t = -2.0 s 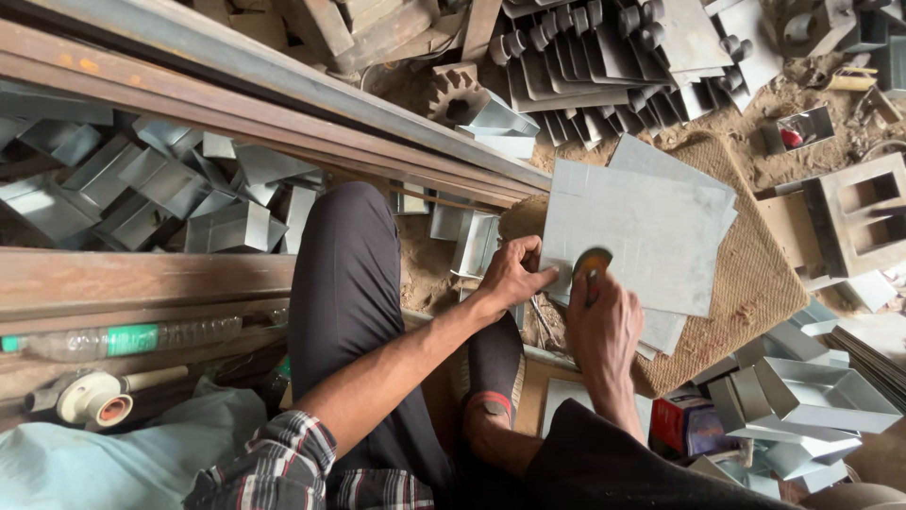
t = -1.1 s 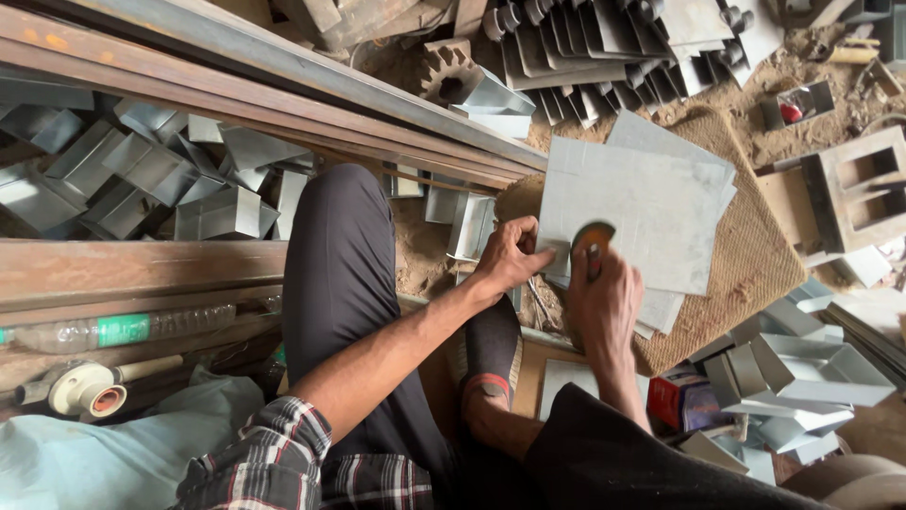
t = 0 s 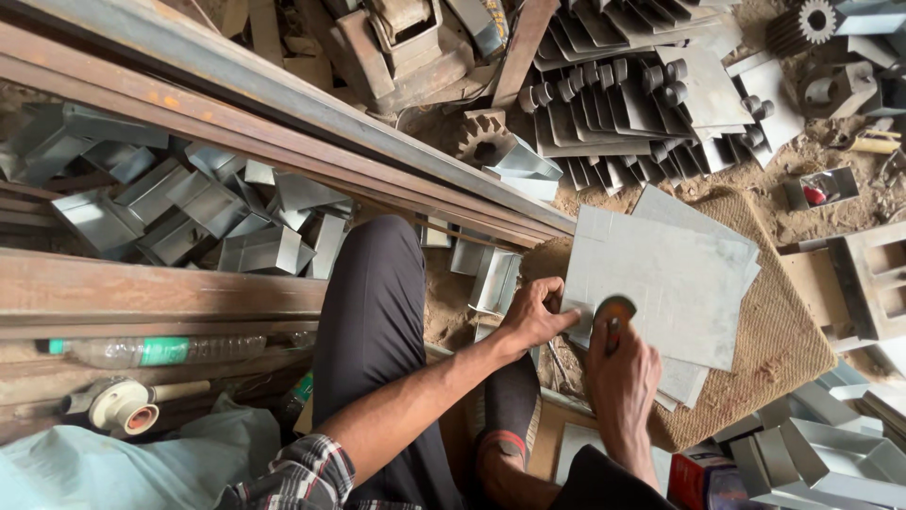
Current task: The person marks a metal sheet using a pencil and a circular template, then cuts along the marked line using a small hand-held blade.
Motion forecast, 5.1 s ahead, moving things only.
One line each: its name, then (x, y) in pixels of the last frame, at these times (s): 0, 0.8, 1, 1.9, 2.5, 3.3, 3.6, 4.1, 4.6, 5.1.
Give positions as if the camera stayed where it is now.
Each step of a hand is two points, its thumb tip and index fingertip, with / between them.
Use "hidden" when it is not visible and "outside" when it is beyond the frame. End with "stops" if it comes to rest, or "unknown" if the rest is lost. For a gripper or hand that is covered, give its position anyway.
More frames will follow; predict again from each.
green-rimmed cutting disc: (613, 316) (610, 306) (610, 310) (611, 298) (615, 308) (610, 325) (612, 317) (614, 314) stops

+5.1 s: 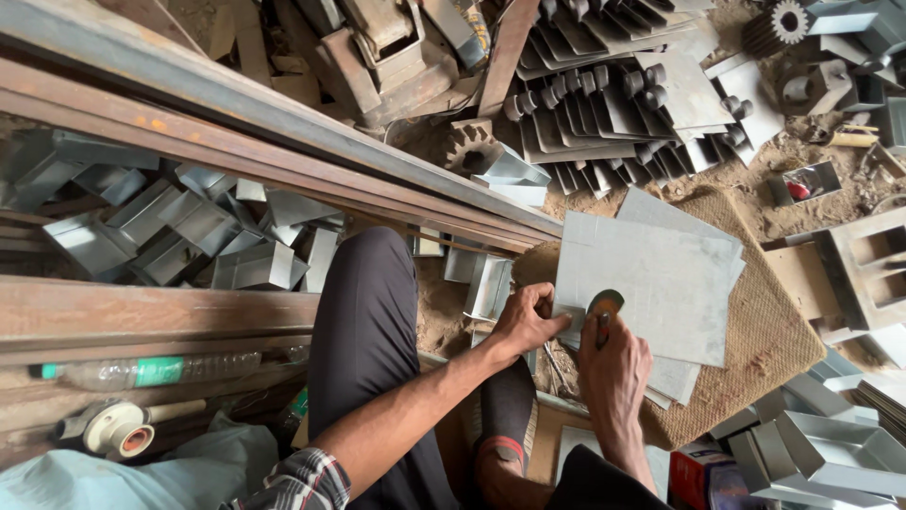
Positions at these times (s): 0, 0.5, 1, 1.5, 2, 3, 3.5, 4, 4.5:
green-rimmed cutting disc: (604, 309) (603, 309) (603, 306) (602, 305) (602, 316) (599, 332) (602, 335) (602, 326) (630, 321)
right hand: (594, 317)/(595, 337) (594, 320)/(593, 341) (593, 315)/(595, 340) (592, 315)/(594, 341) (593, 324)/(593, 348) (591, 340)/(592, 357) (590, 340)/(592, 359) (589, 330)/(592, 348) (620, 322)/(616, 343)

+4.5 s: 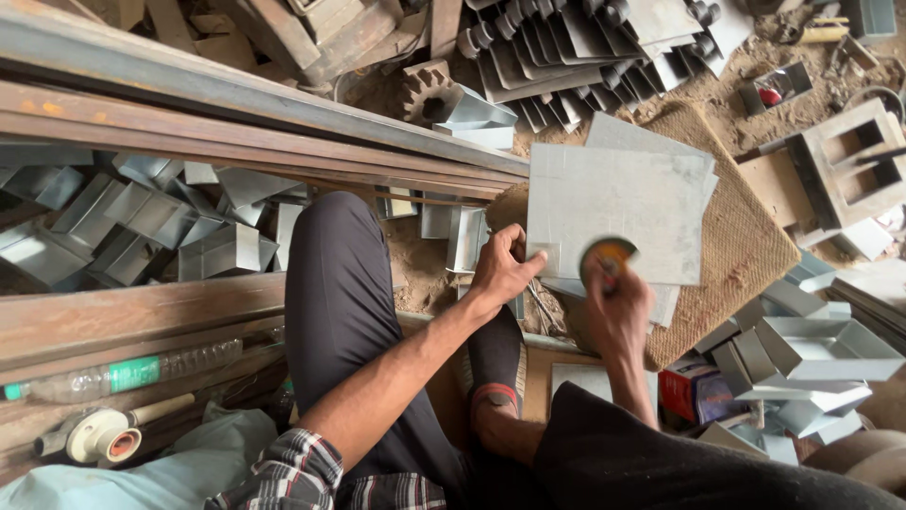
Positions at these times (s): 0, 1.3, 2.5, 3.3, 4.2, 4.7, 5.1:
scored galvanized metal sheet: (617, 215) (619, 278) (608, 302) (616, 295) (616, 284) (616, 295) (616, 294)
green-rimmed cutting disc: (607, 262) (611, 356) (619, 319) (574, 261) (553, 229) stops
small square metal template: (542, 259) (536, 256) (529, 264) (532, 256) (526, 248) stops
right hand: (597, 265)/(595, 286) (621, 343)/(614, 349) (609, 325)/(604, 327) (563, 273)/(571, 271) (547, 237)/(549, 232) stops

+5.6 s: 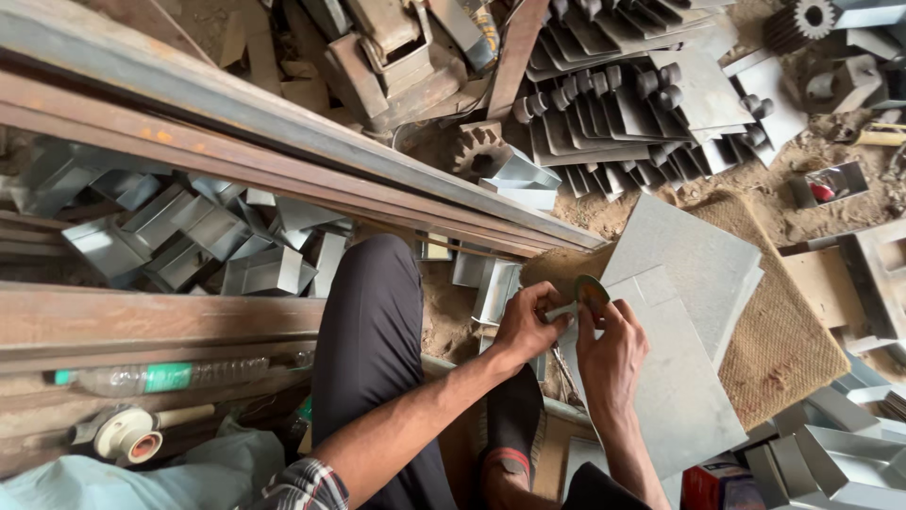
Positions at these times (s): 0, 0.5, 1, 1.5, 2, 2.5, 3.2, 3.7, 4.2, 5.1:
green-rimmed cutting disc: (592, 296) (586, 296) (583, 292) (585, 298) (584, 294) (580, 294) (589, 305) (581, 295) (585, 296) (594, 319)
right hand: (586, 310)/(592, 299) (578, 307)/(586, 298) (577, 306)/(582, 295) (580, 311)/(588, 298) (578, 310)/(585, 299) (576, 307)/(581, 291) (579, 311)/(583, 295) (576, 307)/(583, 295) (577, 308)/(581, 291) (587, 330)/(591, 309)

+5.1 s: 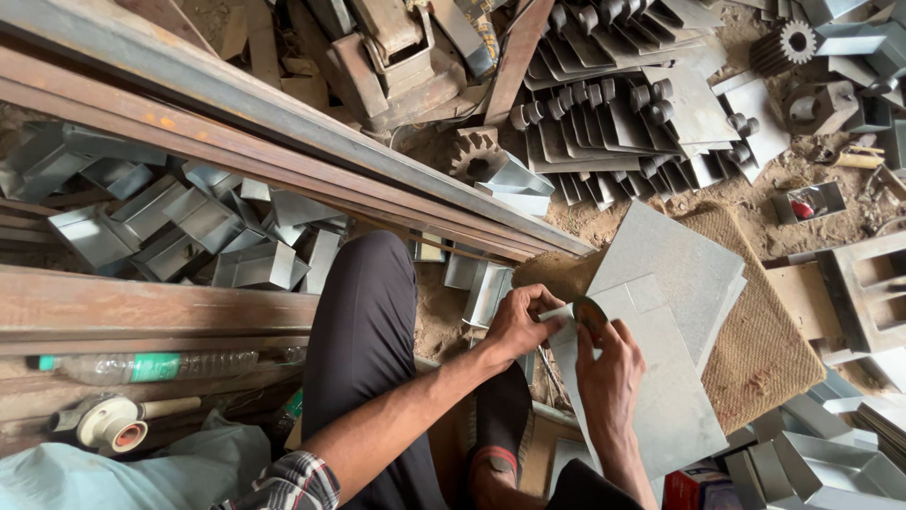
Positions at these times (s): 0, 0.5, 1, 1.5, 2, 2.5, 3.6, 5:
green-rimmed cutting disc: (590, 317) (589, 317) (590, 318) (586, 306) (583, 296) (580, 282) (581, 296) (583, 311)
right hand: (583, 328)/(588, 308) (580, 326)/(587, 305) (582, 324)/(587, 305) (576, 315)/(582, 300) (578, 308)/(582, 292) (573, 293)/(578, 285) (574, 305)/(578, 287) (574, 319)/(577, 297)

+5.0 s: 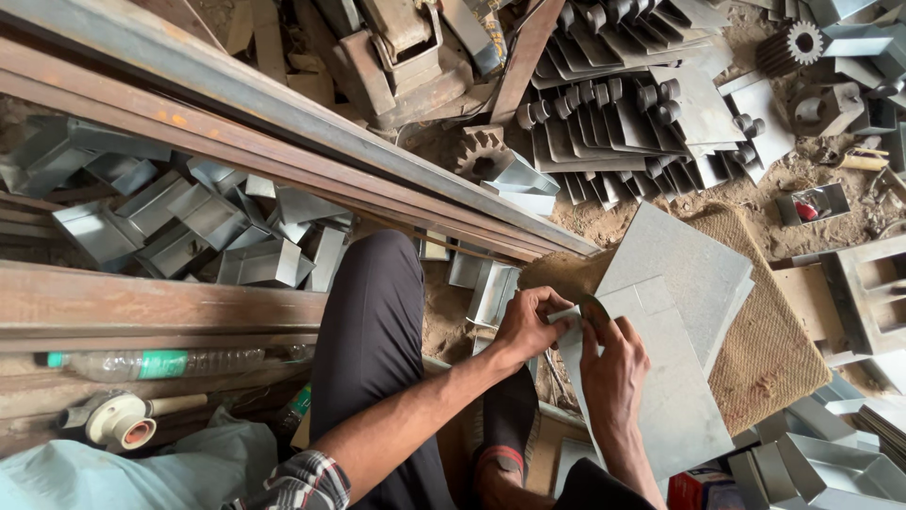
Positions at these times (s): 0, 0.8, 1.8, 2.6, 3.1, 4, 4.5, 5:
scored galvanized metal sheet: (648, 380) (649, 384) (646, 381) (627, 356) (626, 343) (638, 312) (651, 304) (647, 274)
green-rimmed cutting disc: (595, 316) (596, 310) (594, 298) (638, 428) (633, 429) (629, 414) (627, 371) (635, 337)
small square metal template: (563, 313) (566, 316) (565, 314) (537, 271) (542, 279) (558, 291) (555, 288) (554, 280)
left hand: (570, 323)/(571, 313) (573, 326)/(572, 317) (567, 324)/(566, 317) (528, 275)/(539, 270) (532, 282)/(543, 278) (547, 287)/(534, 273) (548, 280)/(548, 291) (547, 272)/(558, 275)
right hand: (585, 325)/(589, 302) (588, 318)/(592, 299) (585, 310)/(590, 299) (632, 429)/(636, 415) (630, 431)/(632, 418) (629, 420)/(633, 402) (627, 384)/(643, 360) (638, 347)/(653, 327)

